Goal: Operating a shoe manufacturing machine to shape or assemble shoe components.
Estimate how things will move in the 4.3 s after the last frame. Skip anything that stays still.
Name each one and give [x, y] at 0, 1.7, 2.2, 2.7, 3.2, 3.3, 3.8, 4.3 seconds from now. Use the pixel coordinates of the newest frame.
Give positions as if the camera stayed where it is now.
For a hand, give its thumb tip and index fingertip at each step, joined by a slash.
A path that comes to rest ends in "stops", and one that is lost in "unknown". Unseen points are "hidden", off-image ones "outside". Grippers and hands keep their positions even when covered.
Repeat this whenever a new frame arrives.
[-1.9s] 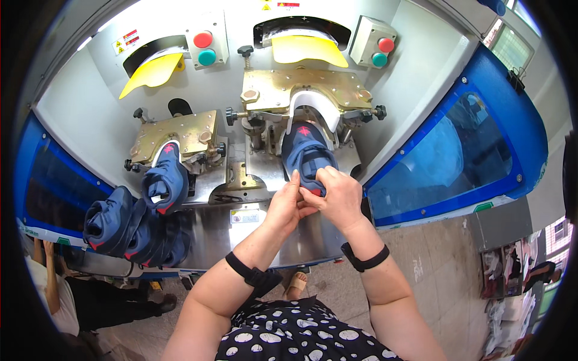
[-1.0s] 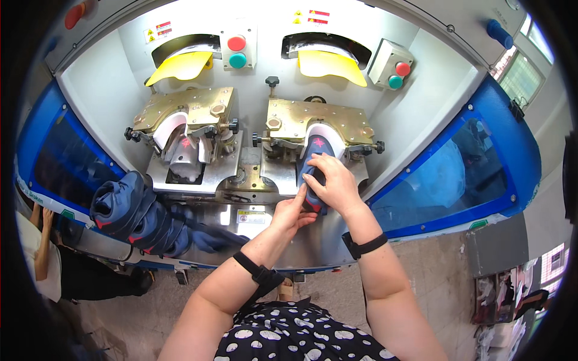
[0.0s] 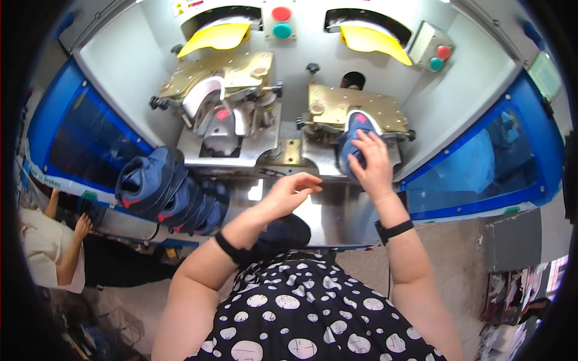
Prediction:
navy shoe upper with red heel tab: [358, 144] [271, 131] hidden hidden hidden hidden hidden hidden
stack of navy shoe uppers: [170, 194] [163, 179] [176, 165] [168, 248] outside outside hidden hidden
navy shoe upper with red heel tab: [282, 235] [195, 207] hidden hidden hidden hidden hidden hidden
left hand: [314, 196]/[319, 182] [146, 198]/[121, 175] [174, 194]/[150, 169] [172, 308]/[121, 296] unknown
right hand: [353, 157]/[357, 143] [215, 204]/[217, 215] [196, 199]/[192, 206] [186, 239]/[185, 244] [154, 341]/[155, 339] [150, 357]/[151, 356] outside unknown

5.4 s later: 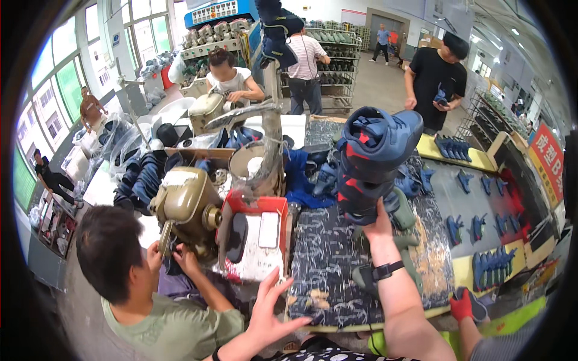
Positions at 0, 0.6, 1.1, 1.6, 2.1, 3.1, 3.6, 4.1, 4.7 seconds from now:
stack of navy shoe uppers: [373, 162] [322, 121] [299, 132] [299, 132] hidden hidden hidden hidden hidden
left hand: [308, 318]/[291, 280] [293, 291]/[280, 270] [294, 294]/[282, 277] [280, 344]/[271, 332] outside unknown
right hand: [379, 198]/[370, 192] [346, 131]/[349, 139] [299, 136]/[316, 129] [350, 162]/[346, 171] outside unknown

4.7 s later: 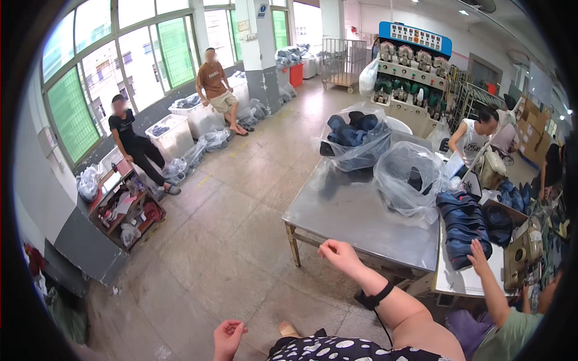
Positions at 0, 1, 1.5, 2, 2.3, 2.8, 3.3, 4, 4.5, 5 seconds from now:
clear plastic bag of shoe uppers: [356, 137] [346, 130] [279, 144] [192, 339] hidden hidden hidden hidden hidden hidden
left hand: [241, 325]/[241, 325] [252, 235]/[252, 237] [264, 252]/[246, 252] [226, 336]/[193, 345] unknown
right hand: [323, 248]/[322, 253] [313, 145]/[317, 148] [255, 195]/[240, 189] [149, 297]/[127, 293] unknown

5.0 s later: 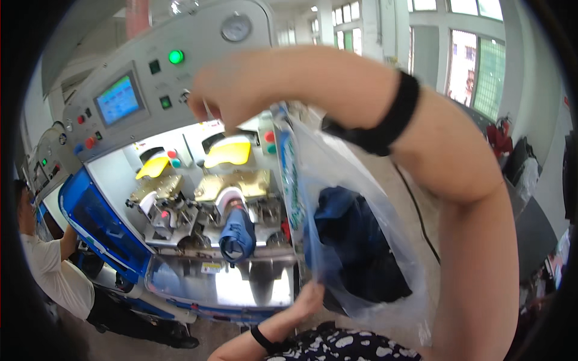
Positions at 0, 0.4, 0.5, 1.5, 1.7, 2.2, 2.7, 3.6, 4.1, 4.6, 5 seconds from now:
navy shoe upper with red heel tab: [238, 235] [238, 235] [238, 235] [259, 281] stops
clear plastic bag of shoe uppers: [359, 244] [355, 289] stops
navy shoe upper with red heel tab: hidden hidden hidden [399, 217] [468, 281] [257, 289] [210, 269] [230, 144] stops
navy shoe upper with red heel tab: hidden hidden hidden hidden hidden [175, 306] [170, 294] [163, 295] [157, 274] [138, 256] [134, 177]
left hand: [321, 282]/[325, 284] [247, 295]/[236, 293] [249, 295]/[216, 283] [247, 284]/[238, 286] [242, 284]/[239, 285] [170, 272]/[205, 281] [158, 269]/[172, 265] [143, 294]/[154, 293] [140, 278]/[151, 272] [129, 262]/[135, 260] [115, 260]/[123, 258]
right hand: [234, 130]/[220, 118] [350, 272]/[354, 258] [373, 253]/[384, 233] [395, 235]/[401, 219] [399, 279]/[420, 250] [193, 262]/[196, 244] [181, 274]/[183, 258] [244, 151]/[254, 137] [201, 209]/[199, 196] [149, 283]/[138, 277] [139, 195]/[137, 183]

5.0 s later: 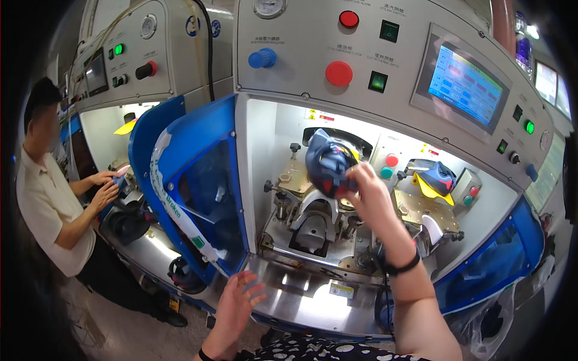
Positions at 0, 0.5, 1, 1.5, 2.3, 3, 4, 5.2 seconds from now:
navy shoe upper with red heel tab: [385, 309] [385, 309] [385, 309] [385, 309] [385, 309] [385, 309] [393, 312] [259, 282]
clear plastic bag of shoe uppers: [486, 325] [486, 325] [486, 325] [488, 313] [494, 292] [473, 328] stops
navy shoe upper with red heel tab: [331, 164] [337, 146] stops
bunch of navy shoe uppers: hidden hidden hidden [495, 315] [501, 310] [421, 332] [342, 295] [337, 290]
navy shoe upper with red heel tab: hidden hidden hidden hidden hidden [430, 340] [369, 291] [369, 291]
left hand: [233, 278]/[247, 273] [240, 271]/[254, 275] [314, 278]/[327, 283] [421, 318]/[421, 321] [464, 337]/[488, 314] [384, 318]/[401, 309] [334, 311]/[322, 281] [254, 301]/[248, 291]
right hand: [341, 197]/[349, 179] [371, 187]/[381, 177] [438, 264]/[441, 264] [483, 324]/[492, 324] [511, 306]/[508, 313] [452, 329]/[445, 321] [391, 333]/[399, 325] [365, 171]/[380, 155]

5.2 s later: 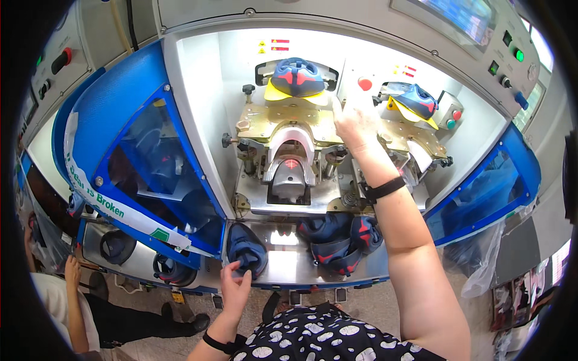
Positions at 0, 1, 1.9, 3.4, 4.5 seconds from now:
navy shoe upper with red heel tab: [296, 78] [289, 184] [285, 185] [286, 190] [288, 193]
navy shoe upper with red heel tab: [364, 233] [364, 233] [364, 233] [348, 221] [295, 76]
left hand: [249, 274]/[238, 264] [274, 204]/[284, 209] [276, 207]/[288, 209] [276, 219]/[282, 219] [278, 222]/[283, 220]
right hand: [336, 99]/[351, 79] [292, 211]/[296, 202] [280, 208]/[289, 172] [364, 254]/[373, 237] [381, 114]/[382, 101]

